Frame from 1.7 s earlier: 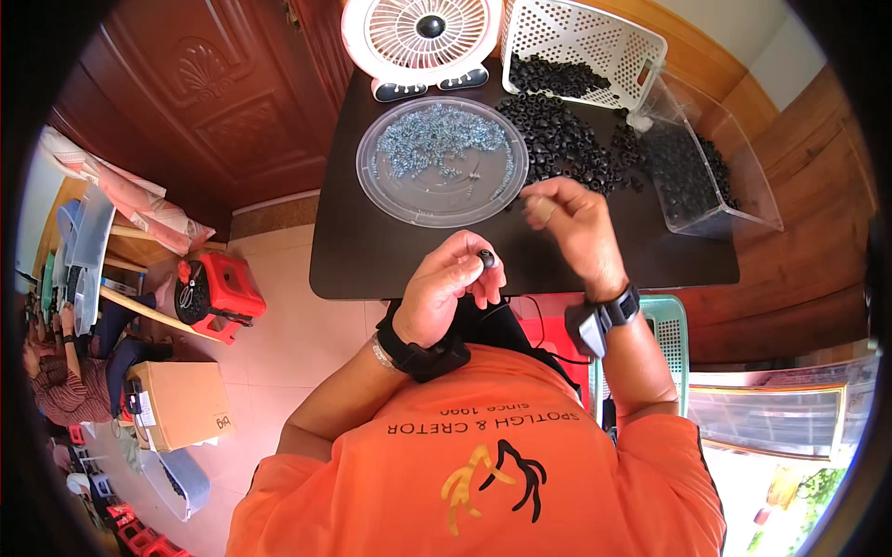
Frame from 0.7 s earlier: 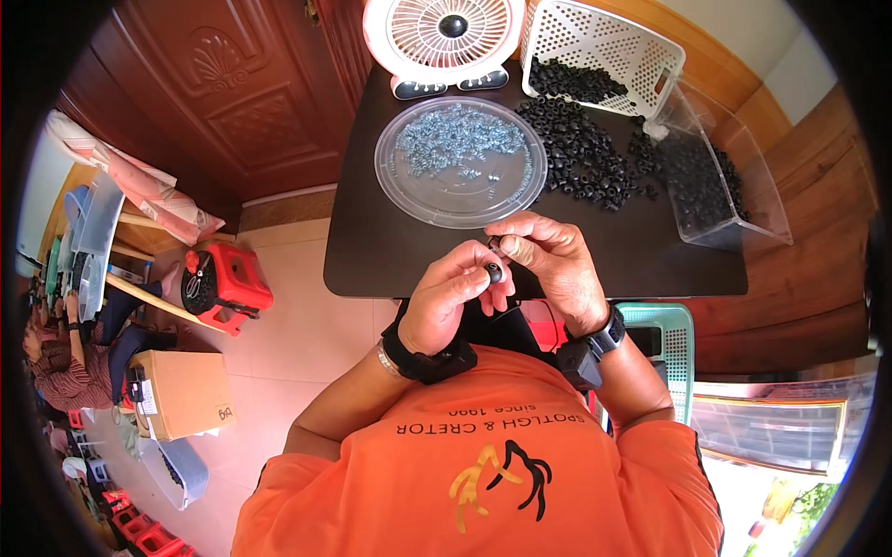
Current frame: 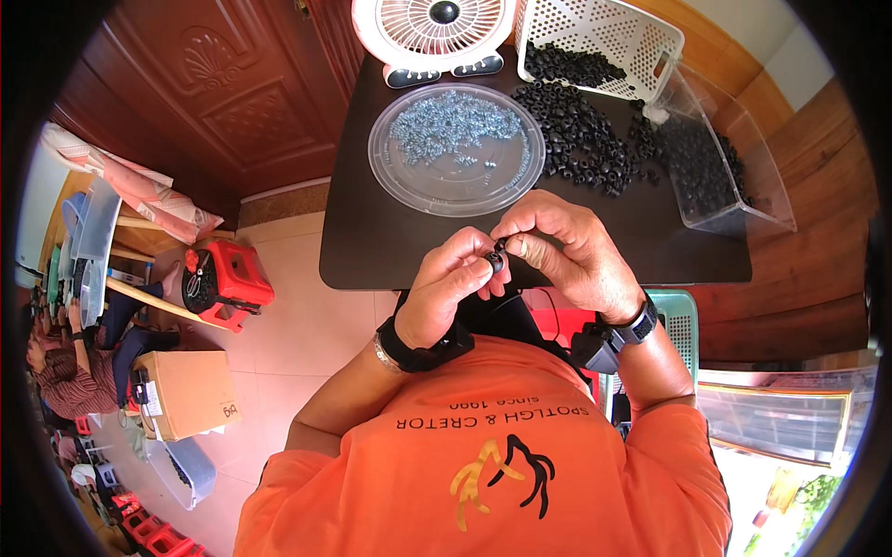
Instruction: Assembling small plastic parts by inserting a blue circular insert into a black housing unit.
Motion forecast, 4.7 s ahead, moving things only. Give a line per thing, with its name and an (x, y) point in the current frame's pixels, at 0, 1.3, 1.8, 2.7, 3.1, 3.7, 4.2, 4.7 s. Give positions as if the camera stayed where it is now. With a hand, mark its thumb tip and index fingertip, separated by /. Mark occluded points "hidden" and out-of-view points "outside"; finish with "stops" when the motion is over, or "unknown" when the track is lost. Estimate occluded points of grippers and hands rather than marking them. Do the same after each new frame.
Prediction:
black plastic housing: (495, 262) (506, 265) (509, 268) (500, 268) (513, 260) (518, 267) hidden hidden
small black plastic cap: (502, 245) (509, 252) (513, 257) (517, 252) (519, 249) (515, 257) hidden hidden
left hand: (487, 263)/(499, 262) (494, 256)/(508, 267) (495, 255)/(515, 265) (482, 248)/(510, 264) (492, 256)/(520, 271) (498, 259)/(521, 284) (466, 242)/(496, 251) (470, 238)/(497, 251)
right hand: (512, 248)/(503, 238) (493, 282)/(508, 242) (498, 282)/(514, 246) (491, 279)/(502, 245) (502, 271)/(525, 239) (501, 274)/(521, 248) (780, 140)/(794, 134) (592, 179)/(594, 166)

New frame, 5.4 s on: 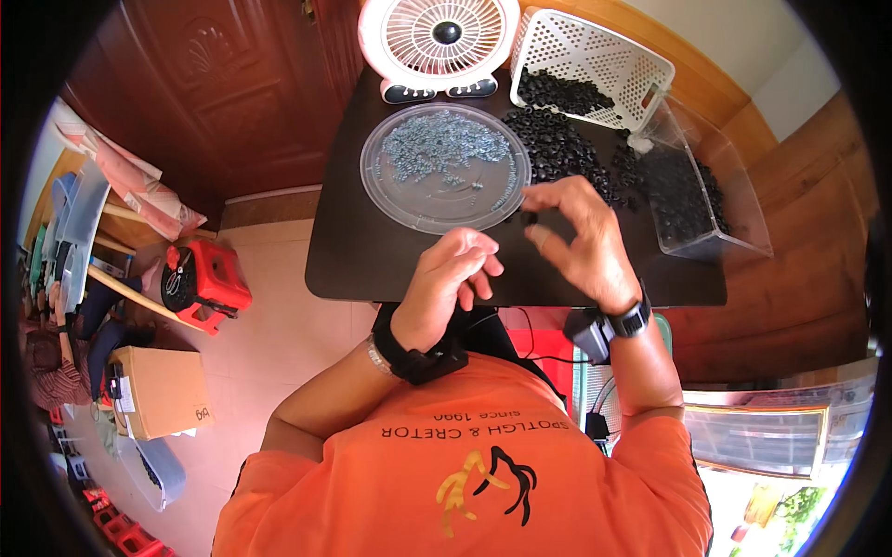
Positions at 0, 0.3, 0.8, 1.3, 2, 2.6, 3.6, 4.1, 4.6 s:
black plastic housing: (530, 217) (485, 264) (448, 258) (441, 256) (459, 259) hidden (469, 264) stops
left hand: (477, 247)/(493, 251) (475, 258)/(491, 253) (437, 255)/(452, 264) (431, 252)/(446, 259) (450, 254)/(472, 254) (455, 256)/(475, 261) (458, 259)/(472, 266) (451, 260)/(473, 265) (451, 262)/(468, 269)
right hand: (541, 231)/(533, 195) (493, 275)/(477, 244) (488, 207)/(483, 187) (476, 199)/(482, 193) (467, 245)/(462, 244) (480, 260)/(480, 251) (542, 196)/(529, 193) (483, 243)/(469, 233) (487, 253)/(483, 241)

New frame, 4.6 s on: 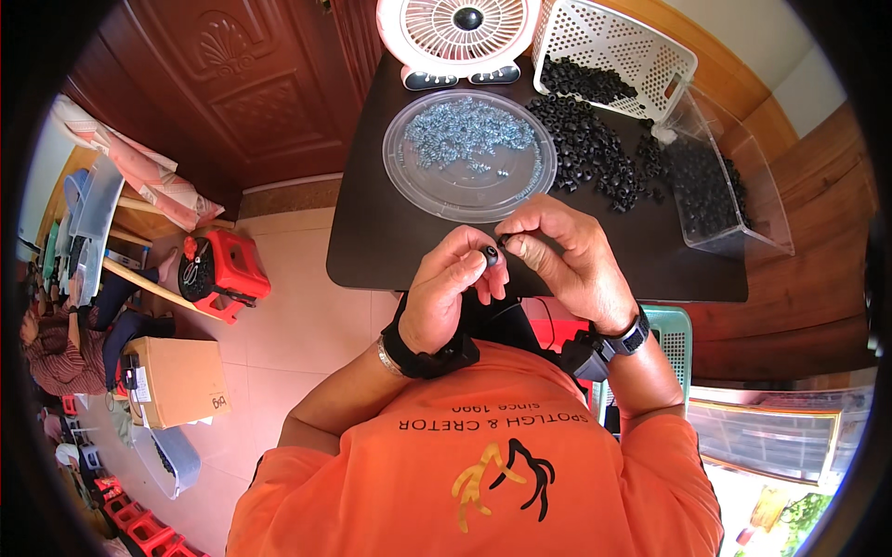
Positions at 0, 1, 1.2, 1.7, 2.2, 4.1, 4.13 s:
black plastic housing: (489, 256) (489, 254) (503, 254) (513, 258) (504, 259) (510, 267) (510, 267)
small black plastic cap: (503, 240) (493, 244) (505, 241) (515, 247) hidden (513, 256) (512, 256)
left hand: (478, 251)/(494, 258) (476, 246)/(496, 255) (488, 243)/(507, 253) (500, 246)/(524, 258) (491, 250)/(519, 252) (497, 252)/(512, 269) (498, 254)/(511, 271)
right hand: (514, 242)/(510, 230) (493, 274)/(499, 238) (491, 266)/(505, 231) (503, 268)/(518, 235) (492, 266)/(506, 239) (501, 278)/(519, 242) (502, 280)/(519, 243)

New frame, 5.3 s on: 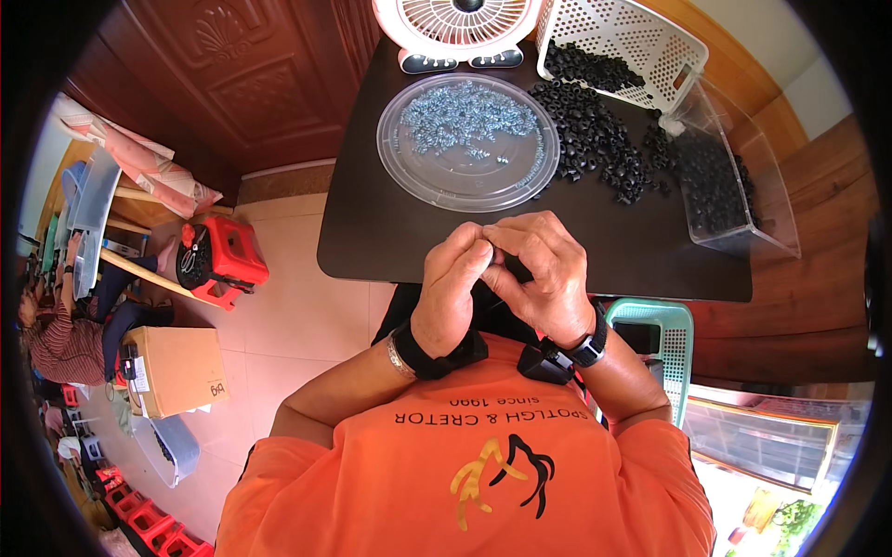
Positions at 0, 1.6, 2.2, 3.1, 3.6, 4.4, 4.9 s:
black plastic housing: hidden (498, 268) (500, 255) (540, 247) (530, 255) (506, 247) (502, 229)
small black plastic cap: hidden (507, 259) (505, 244) (549, 242) (538, 255) (513, 239) (509, 223)
left hand: (481, 245)/(502, 250) (491, 261)/(499, 269) (488, 237)/(508, 258) (519, 242)/(545, 249) (520, 248)/(536, 252) (486, 224)/(517, 254) (490, 218)/(509, 230)
right hand: (486, 265)/(492, 230) (511, 265)/(504, 253) (492, 269)/(507, 233) (517, 265)/(540, 222) (510, 275)/(532, 232) (519, 243)/(510, 233) (516, 231)/(519, 217)

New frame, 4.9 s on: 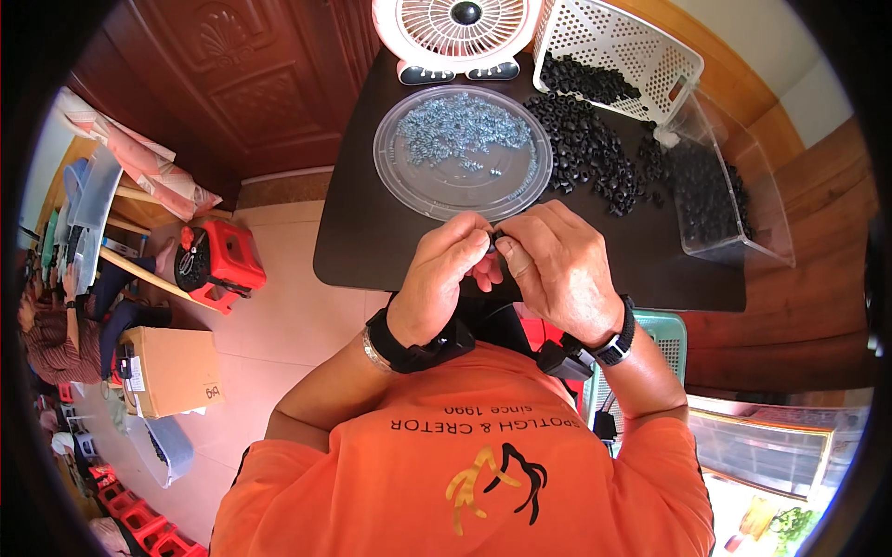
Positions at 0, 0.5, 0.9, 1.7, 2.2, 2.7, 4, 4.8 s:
left hand: (480, 232)/(500, 243) (479, 219)/(502, 238) (481, 203)/(505, 230) (399, 200)/(422, 206) (422, 184)/(439, 191) (428, 71)/(450, 85) (448, 99)/(470, 118) (470, 109)/(491, 120)
right hand: (506, 244)/(508, 231) (492, 241)/(505, 225) (498, 227)/(505, 214) (685, 129)/(690, 121) (568, 184)/(578, 179) (585, 159)/(592, 151) (567, 111)/(569, 102) (480, 137)/(485, 107)

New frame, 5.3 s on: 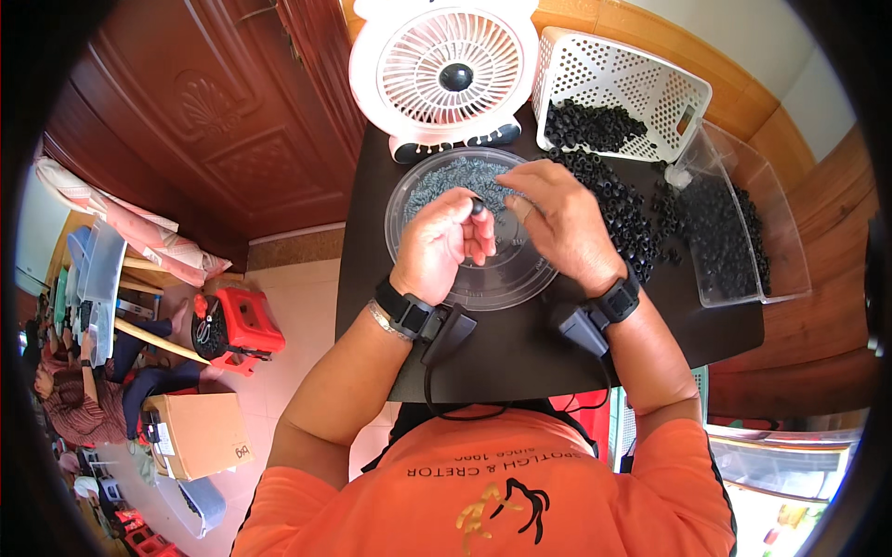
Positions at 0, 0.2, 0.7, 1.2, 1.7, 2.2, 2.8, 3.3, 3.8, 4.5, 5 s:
black plastic housing: (475, 206) (451, 191) (473, 208) (507, 244) (485, 222) (504, 244) (479, 213) (452, 196) (452, 195) (492, 217) (479, 210)
small blue insert: hidden hidden hidden hidden hidden hidden hidden hidden (490, 246) (494, 208) hidden
left hand: (461, 199)/(480, 211) (435, 186)/(452, 200) (462, 205)/(473, 213) (503, 242)/(507, 248) (469, 216)/(484, 225) (498, 240)/(504, 246) (465, 209)/(476, 217) (442, 193)/(452, 197) (439, 193)/(450, 199) (484, 216)/(497, 217) (468, 207)/(483, 213)
right hand: (512, 207)/(507, 186) (533, 240)/(532, 228) (514, 218)/(515, 215) (503, 222)/(499, 225) (501, 228)/(498, 216) (503, 229)/(495, 226) (509, 226)/(500, 220) (523, 210)/(520, 202) (503, 252)/(500, 241) (505, 205)/(497, 205) (498, 222)/(506, 209)

